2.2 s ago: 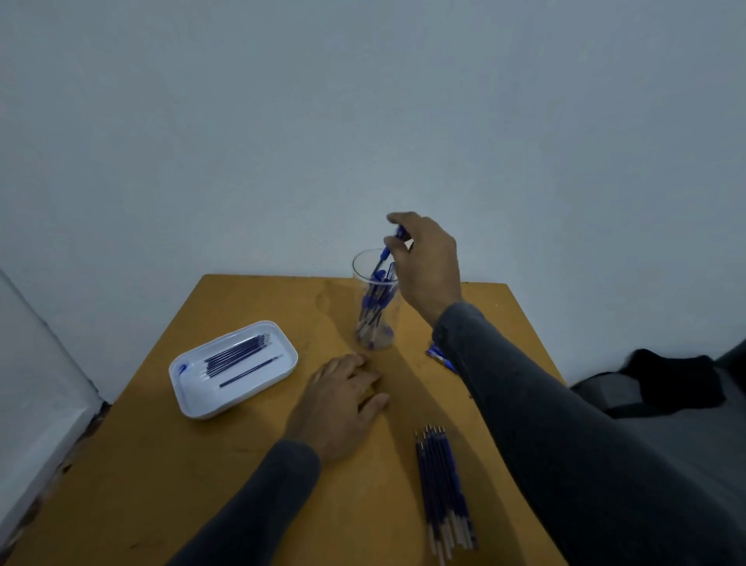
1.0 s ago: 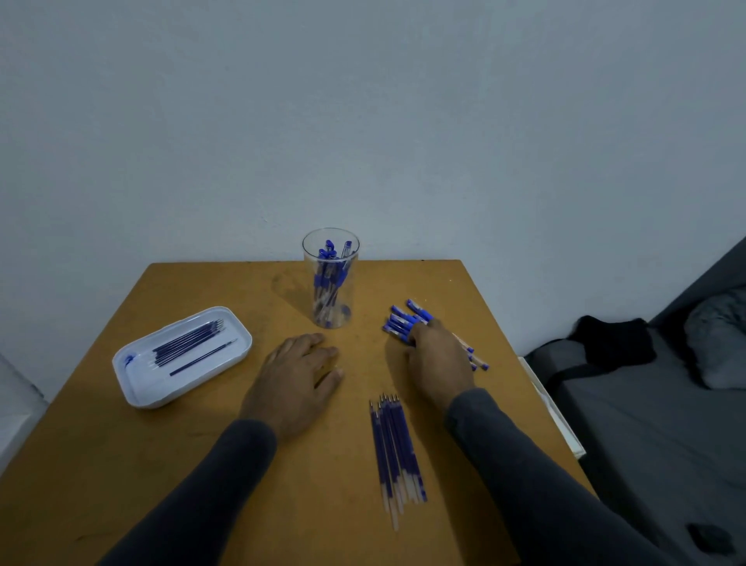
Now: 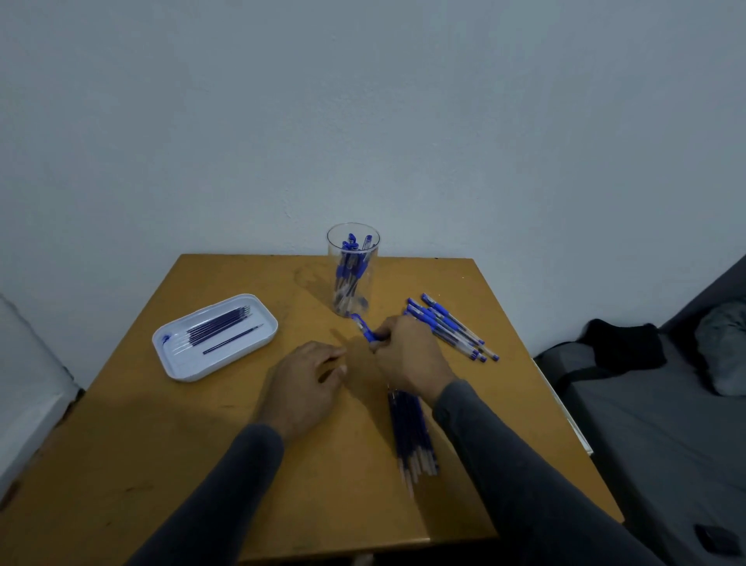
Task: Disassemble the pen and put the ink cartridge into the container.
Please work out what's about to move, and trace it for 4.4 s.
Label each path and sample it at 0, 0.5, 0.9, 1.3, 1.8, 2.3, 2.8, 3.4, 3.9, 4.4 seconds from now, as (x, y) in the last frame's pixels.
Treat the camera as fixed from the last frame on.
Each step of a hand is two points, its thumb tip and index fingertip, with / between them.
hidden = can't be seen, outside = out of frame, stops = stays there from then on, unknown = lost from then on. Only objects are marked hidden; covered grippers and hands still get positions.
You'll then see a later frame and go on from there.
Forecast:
blue gel pen: (369, 335) (320, 393) (321, 395) (323, 395) (317, 398) (300, 393) (311, 399) (320, 401) stops
blue pen cap: hidden hidden hidden hidden (350, 380) (343, 368) (321, 375) stops
left hand: (342, 363)/(345, 346) (316, 400)/(322, 384) (315, 399)/(317, 396) (314, 398)/(324, 402) (311, 398)/(325, 395) (297, 404)/(304, 379) (313, 406)/(317, 381) (315, 408)/(320, 391) stops
right hand: (375, 342)/(376, 343) (321, 387)/(314, 396) (325, 384)/(322, 387) (333, 379)/(326, 382) (350, 370)/(340, 374) (329, 368)/(334, 370) (338, 348)/(341, 383) (337, 387)/(332, 387) (331, 388)/(328, 370) (334, 381)/(335, 387)

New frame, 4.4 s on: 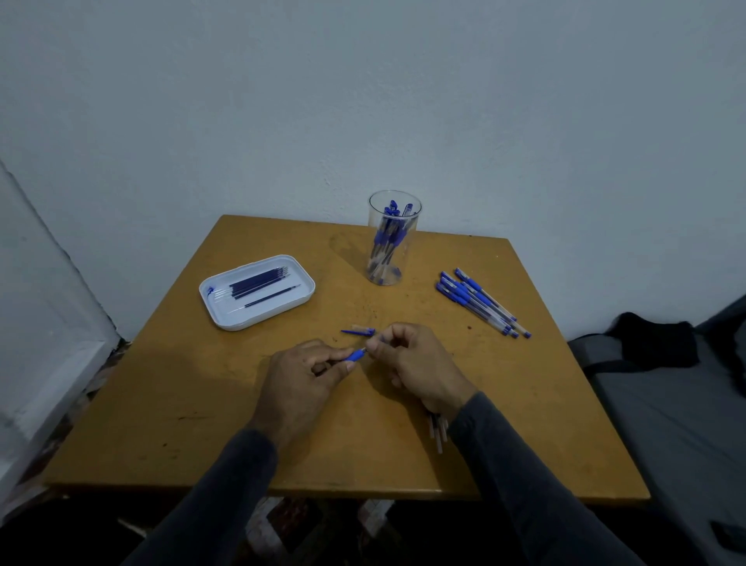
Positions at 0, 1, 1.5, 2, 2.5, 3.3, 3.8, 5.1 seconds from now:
blue gel pen: (354, 356) (349, 350) (349, 352) (391, 358) (402, 361) (380, 344) (217, 317) (302, 330)
blue ink cartridge: hidden (366, 338) (385, 327) (452, 381) (456, 390) hidden hidden hidden
blue ink cartridge: (270, 296) (270, 296) (270, 296) (270, 296) (270, 296) (270, 296) (270, 296) (343, 304)
left hand: (349, 363)/(354, 345) (345, 358)/(349, 340) (346, 359)/(349, 342) (389, 363)/(391, 346) (399, 366)/(400, 347) (379, 351)/(379, 334) (218, 323)/(213, 311) (302, 336)/(302, 321)
right hand: (371, 340)/(371, 346) (372, 340)/(364, 340) (410, 311)/(402, 313) (457, 344)/(459, 346) (465, 347)/(457, 366) (428, 339)/(432, 337) (291, 296)/(285, 290) (345, 313)/(328, 308)

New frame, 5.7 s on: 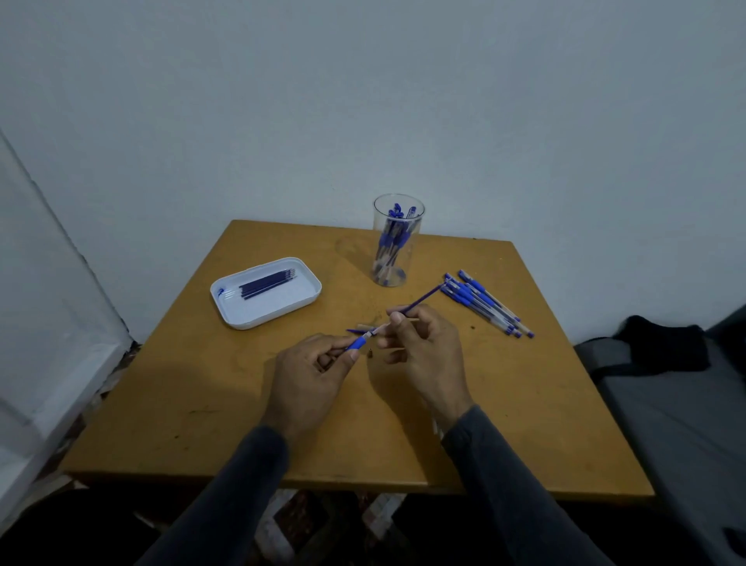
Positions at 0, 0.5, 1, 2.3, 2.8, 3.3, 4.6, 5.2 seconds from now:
blue pen cap: (360, 330) (360, 330) (360, 330) (360, 330) (360, 330) (360, 330) (392, 311) (379, 329)
small metal pen tip: (369, 355) (369, 355) (369, 355) (375, 339) hidden hidden hidden hidden
blue ink cartridge: (410, 307) (397, 320) hidden hidden hidden hidden hidden hidden
right hand: (398, 315)/(388, 314) (376, 327)/(373, 338) (400, 319)/(387, 329) (373, 326)/(381, 346) (370, 334)/(370, 338) (371, 325)/(373, 340) (391, 311)/(391, 299) (377, 332)/(373, 321)

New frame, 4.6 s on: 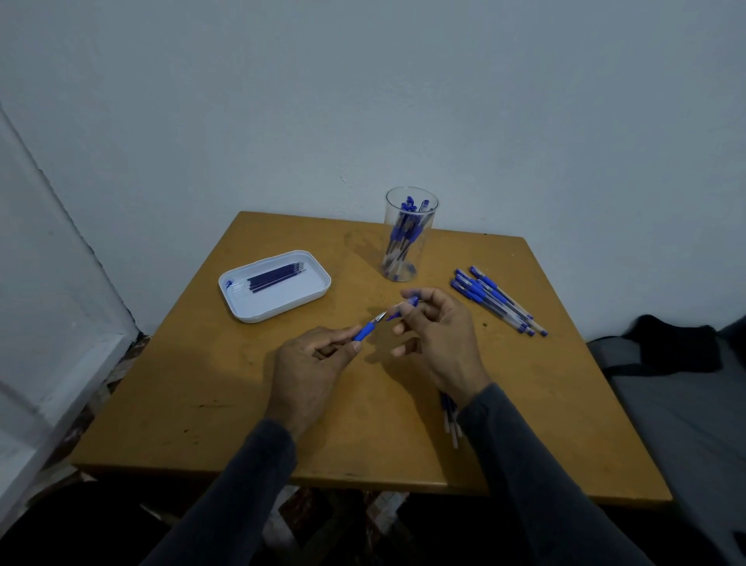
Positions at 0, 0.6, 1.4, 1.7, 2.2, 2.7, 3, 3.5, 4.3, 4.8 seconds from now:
blue gel pen: (364, 333) (371, 340) (430, 231) (457, 155) (410, 231) hidden hidden hidden hidden hidden
blue pen cap: (404, 307) (391, 325) hidden hidden hidden hidden hidden hidden hidden hidden
blue gel pen: hidden hidden hidden hidden hidden (472, 294) (472, 294) (465, 286) (375, 344) (376, 346)
left hand: (356, 346)/(356, 324) (359, 351)/(363, 333) (382, 338)/(379, 303) (418, 309)/(411, 291) (420, 312)/(415, 294) (419, 310)/(414, 293) (419, 310)/(414, 293) (417, 311)/(412, 297) (371, 349)/(377, 352) (370, 346)/(378, 357)
right hand: (404, 307)/(403, 295) (390, 328)/(385, 317) (446, 211)/(460, 189) (472, 141)/(484, 116) (426, 184)/(428, 179) (480, 298)/(480, 293) (482, 293)/(487, 292) (472, 292)/(475, 282) (380, 332)/(383, 330) (385, 334)/(379, 337)

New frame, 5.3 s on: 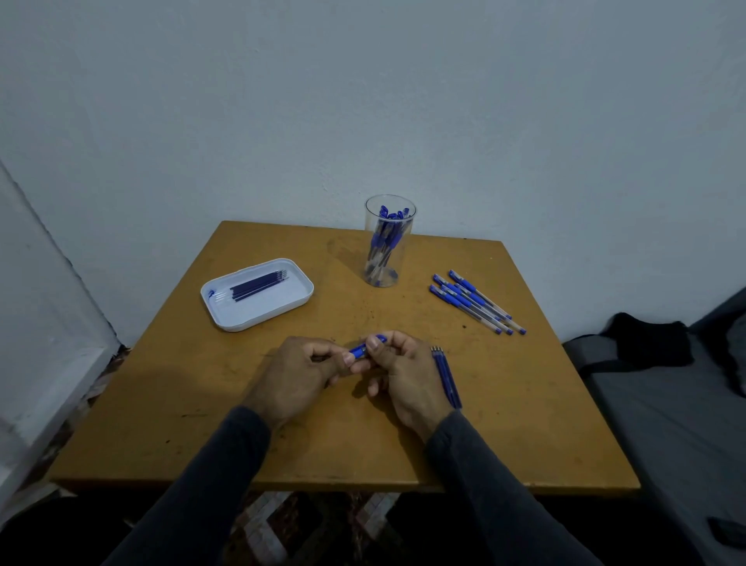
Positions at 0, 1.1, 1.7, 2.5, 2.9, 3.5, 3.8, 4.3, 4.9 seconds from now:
blue gel pen: (358, 351) (336, 342) (347, 352) (350, 354) (349, 353) (339, 344) (341, 344) (343, 352) (391, 358)
small metal pen tip: hidden hidden hidden hidden (371, 341) (353, 359) stops
blue ink cartridge: hidden hidden hidden hidden hidden hidden (359, 334) (434, 338) (450, 385)
left hand: (350, 351)/(359, 357) (331, 351)/(333, 324) (341, 359)/(347, 336) (343, 361)/(351, 338) (342, 360)/(348, 338) (333, 352)/(337, 328) (336, 354)/(339, 329) (337, 358)/(342, 334) (388, 363)/(393, 340)
right hand: (374, 336)/(364, 339) (369, 334)/(368, 332) (363, 342)/(359, 328) (365, 338)/(365, 342) (372, 337)/(368, 339) (352, 349)/(358, 344) (365, 334)/(355, 335) (460, 291)/(444, 301) (453, 347)/(449, 369)

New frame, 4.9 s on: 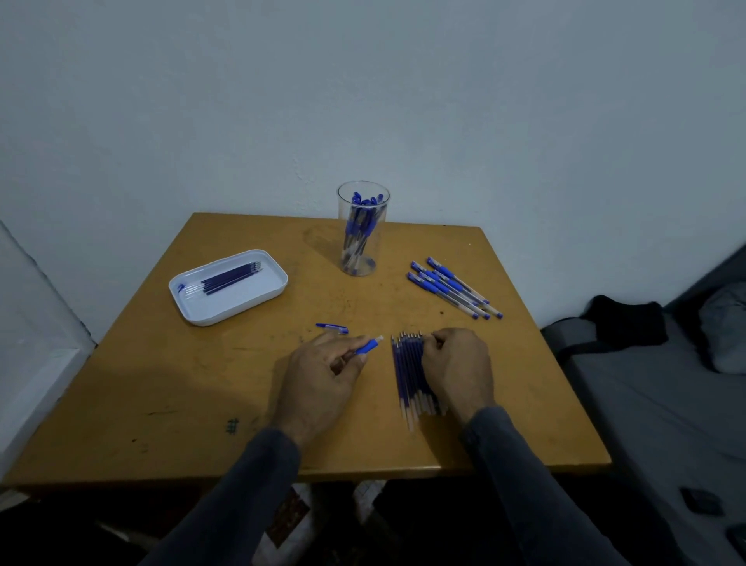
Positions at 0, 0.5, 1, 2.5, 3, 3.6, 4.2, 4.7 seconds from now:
blue gel pen: (366, 347) (363, 343) (224, 303) (236, 310) (324, 334) (331, 339) (320, 331) (330, 338)
small metal pen tip: (332, 347) (332, 347) (332, 347) (332, 347) hidden hidden (333, 345) (354, 318)
blue ink cartridge: hidden hidden hidden (270, 280) (382, 290) (362, 314) (335, 314) (344, 325)
left hand: (362, 352)/(367, 328) (359, 347)/(363, 325) (221, 311)/(217, 293) (233, 319)/(229, 297) (320, 341)/(324, 317) (325, 349)/(329, 324) (314, 341)/(313, 314) (323, 348)/(325, 323)
right hand: (430, 334)/(426, 355) (430, 336)/(426, 345) (296, 284)/(289, 278) (278, 285)/(269, 277) (371, 293)/(365, 302) (362, 308)/(353, 324) (333, 339)/(329, 331) (358, 317)/(351, 316)

